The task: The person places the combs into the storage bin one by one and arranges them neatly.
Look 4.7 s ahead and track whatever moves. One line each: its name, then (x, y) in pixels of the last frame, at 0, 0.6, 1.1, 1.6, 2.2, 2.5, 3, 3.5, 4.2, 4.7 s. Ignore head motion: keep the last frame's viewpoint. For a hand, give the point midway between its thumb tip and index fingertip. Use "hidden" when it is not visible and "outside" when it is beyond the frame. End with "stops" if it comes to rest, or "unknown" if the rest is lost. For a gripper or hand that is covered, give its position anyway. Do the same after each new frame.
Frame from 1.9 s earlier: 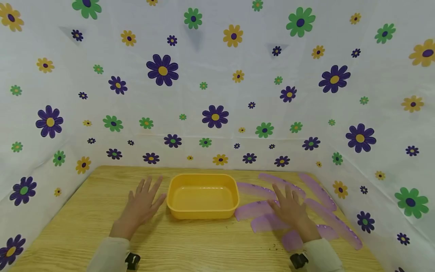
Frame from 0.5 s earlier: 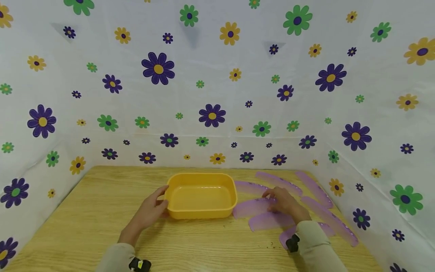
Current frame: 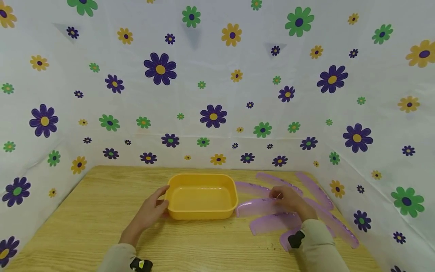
translucent purple comb: (260, 206) (264, 194) (257, 183) (238, 183) (223, 185) (216, 186) (206, 189) (202, 198) (201, 203) (200, 204)
right hand: (271, 199) (276, 188) (268, 178) (249, 177) (236, 179) (230, 179) (220, 182) (216, 191) (214, 197) (215, 198)

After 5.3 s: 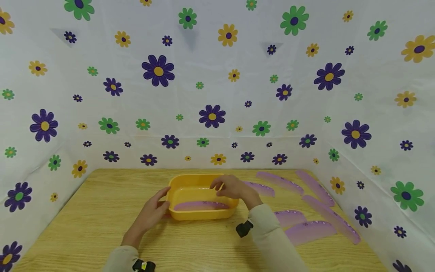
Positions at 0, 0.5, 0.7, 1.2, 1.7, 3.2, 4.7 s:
translucent purple comb: (285, 218) (285, 218) (285, 218) (285, 218) (285, 218) (275, 220) (270, 210)
right hand: (216, 191) (238, 191) (247, 195) (265, 201) (272, 203) (281, 214) (276, 200)

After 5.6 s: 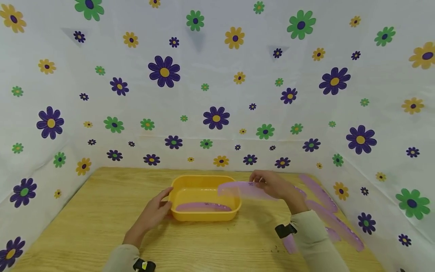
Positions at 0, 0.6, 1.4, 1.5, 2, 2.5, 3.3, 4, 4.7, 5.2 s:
translucent purple comb: (247, 190) (234, 188) (217, 185) (215, 185) (205, 187) (204, 190) (205, 194) stops
right hand: (253, 181) (239, 180) (223, 178) (222, 178) (211, 179) (210, 183) (213, 185) (211, 185) (215, 175) (239, 178)

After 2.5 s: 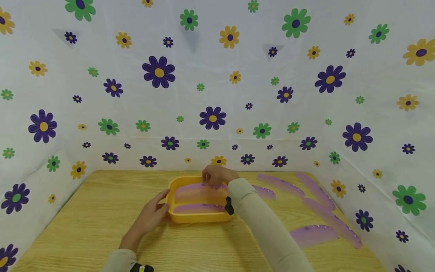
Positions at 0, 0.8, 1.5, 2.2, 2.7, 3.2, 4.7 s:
right hand: (208, 183) (210, 186) (209, 186) (213, 176) (237, 178) (249, 184) (261, 187)

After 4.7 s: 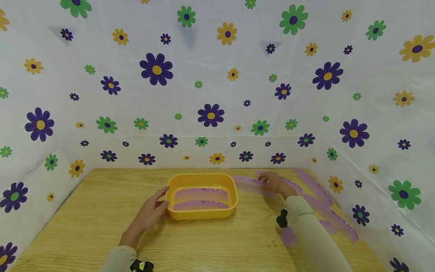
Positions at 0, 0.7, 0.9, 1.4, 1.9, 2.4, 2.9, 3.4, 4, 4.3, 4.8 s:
translucent purple comb: (254, 184) (255, 168) (252, 167) (237, 170) (223, 178) (213, 182) (207, 187) (203, 194) (201, 197) (202, 198) (201, 204)
right hand: (259, 183) (262, 167) (259, 165) (245, 167) (232, 173) (224, 178) (217, 182) (214, 186) (213, 190) (213, 193) (213, 198)

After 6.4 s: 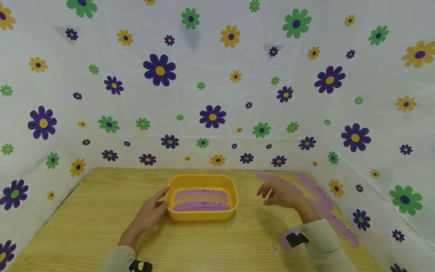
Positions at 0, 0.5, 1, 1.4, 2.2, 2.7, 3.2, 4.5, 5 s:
translucent purple comb: (292, 237) (292, 237) (292, 237) (292, 237) (306, 237) (306, 237) (298, 229) (267, 189) (254, 185)
right hand: (260, 198) (287, 210) (301, 217) (304, 221) (305, 227) (303, 226) (297, 216) (267, 181) (254, 177)

